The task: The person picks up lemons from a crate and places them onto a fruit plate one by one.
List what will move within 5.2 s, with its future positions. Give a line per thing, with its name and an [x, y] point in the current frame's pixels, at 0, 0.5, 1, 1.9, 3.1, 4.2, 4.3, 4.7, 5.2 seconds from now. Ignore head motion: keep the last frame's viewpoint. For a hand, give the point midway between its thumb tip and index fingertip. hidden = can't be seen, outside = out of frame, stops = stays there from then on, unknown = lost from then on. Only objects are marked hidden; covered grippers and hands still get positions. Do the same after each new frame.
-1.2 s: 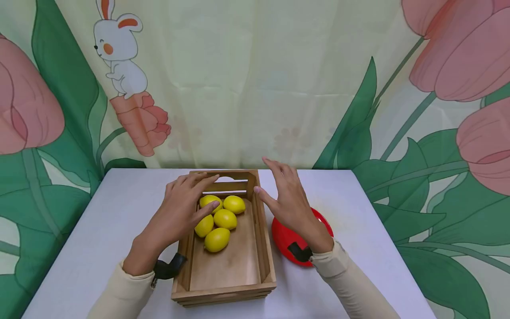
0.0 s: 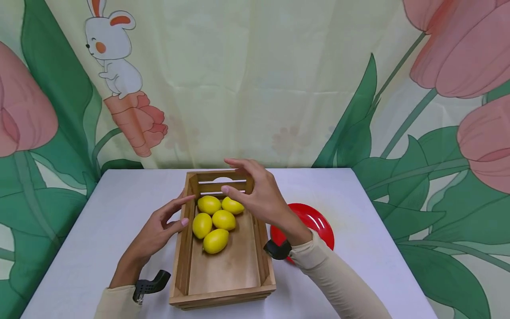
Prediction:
yellow lemon: [215, 241] [215, 241] [215, 241] [215, 241] [220, 250] [202, 263] [200, 259] [198, 230] [207, 210]
right hand: [226, 175] [210, 173] [203, 194] [210, 236] [217, 254] [201, 259] [201, 254] [202, 224] [212, 205]

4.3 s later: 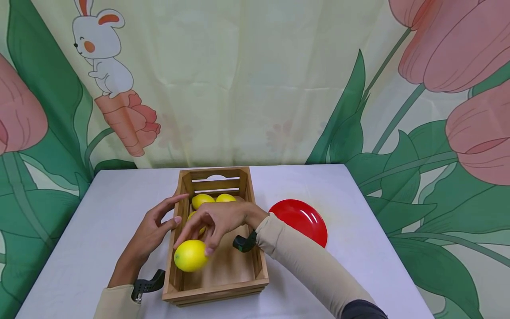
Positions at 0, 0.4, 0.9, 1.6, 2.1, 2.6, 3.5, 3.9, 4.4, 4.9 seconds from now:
yellow lemon: [191, 255] [189, 227] [197, 207] [235, 192] [258, 190] [279, 188] [291, 200] [292, 205] [292, 207] [290, 209]
right hand: [192, 251] [192, 221] [202, 201] [241, 188] [265, 185] [287, 185] [297, 197] [297, 203] stops

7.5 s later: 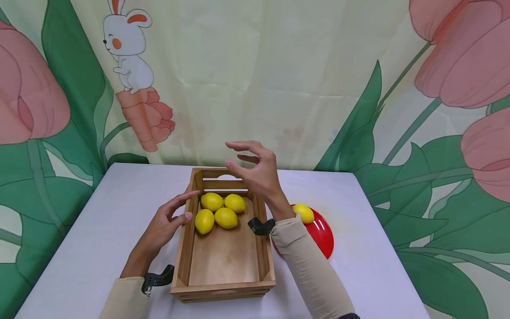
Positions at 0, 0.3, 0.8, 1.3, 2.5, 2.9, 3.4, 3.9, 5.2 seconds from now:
yellow lemon: [226, 218] [226, 218] [226, 218] [226, 218] [228, 222] [231, 228] [227, 244] [216, 250] [201, 188]
right hand: [229, 154] [219, 155] [208, 172] [208, 192] [221, 222] [226, 230] [221, 246] [211, 249] [206, 181]

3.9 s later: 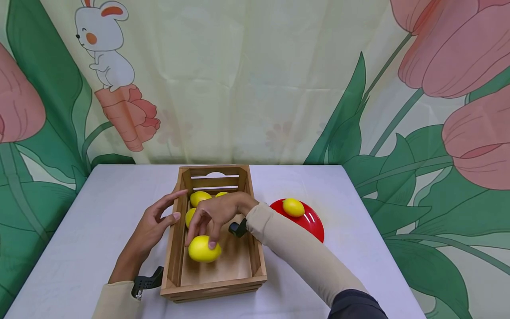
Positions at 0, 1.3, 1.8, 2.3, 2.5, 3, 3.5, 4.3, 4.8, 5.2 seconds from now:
yellow lemon: [205, 249] [187, 188] [214, 169] [240, 167] [249, 167] [267, 173] [279, 181] [294, 193] [301, 200] [306, 206]
right hand: [199, 248] [192, 180] [219, 163] [247, 161] [257, 161] [276, 168] [288, 177] [303, 188] [309, 195] [314, 201]

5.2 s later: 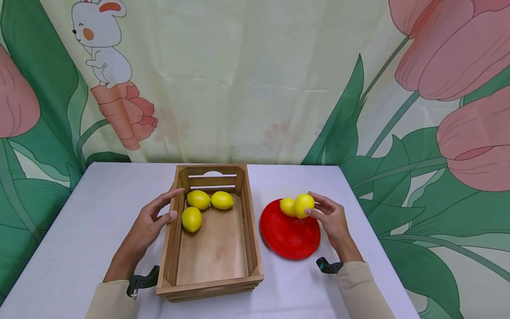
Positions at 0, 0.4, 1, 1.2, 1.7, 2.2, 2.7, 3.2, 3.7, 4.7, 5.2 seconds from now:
yellow lemon: [304, 206] [306, 211] [308, 215] [306, 216] stops
right hand: [311, 201] [312, 205] [313, 210] [311, 210] [307, 209] [308, 208] [309, 198] [301, 186] [291, 178] [269, 168] [257, 166]

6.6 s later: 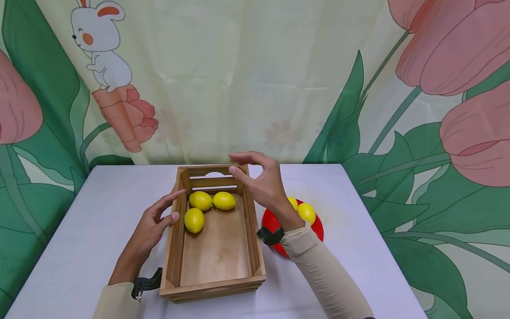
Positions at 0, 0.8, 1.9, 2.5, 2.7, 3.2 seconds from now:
right hand: [232, 163] [211, 163] [199, 176] [201, 186] stops

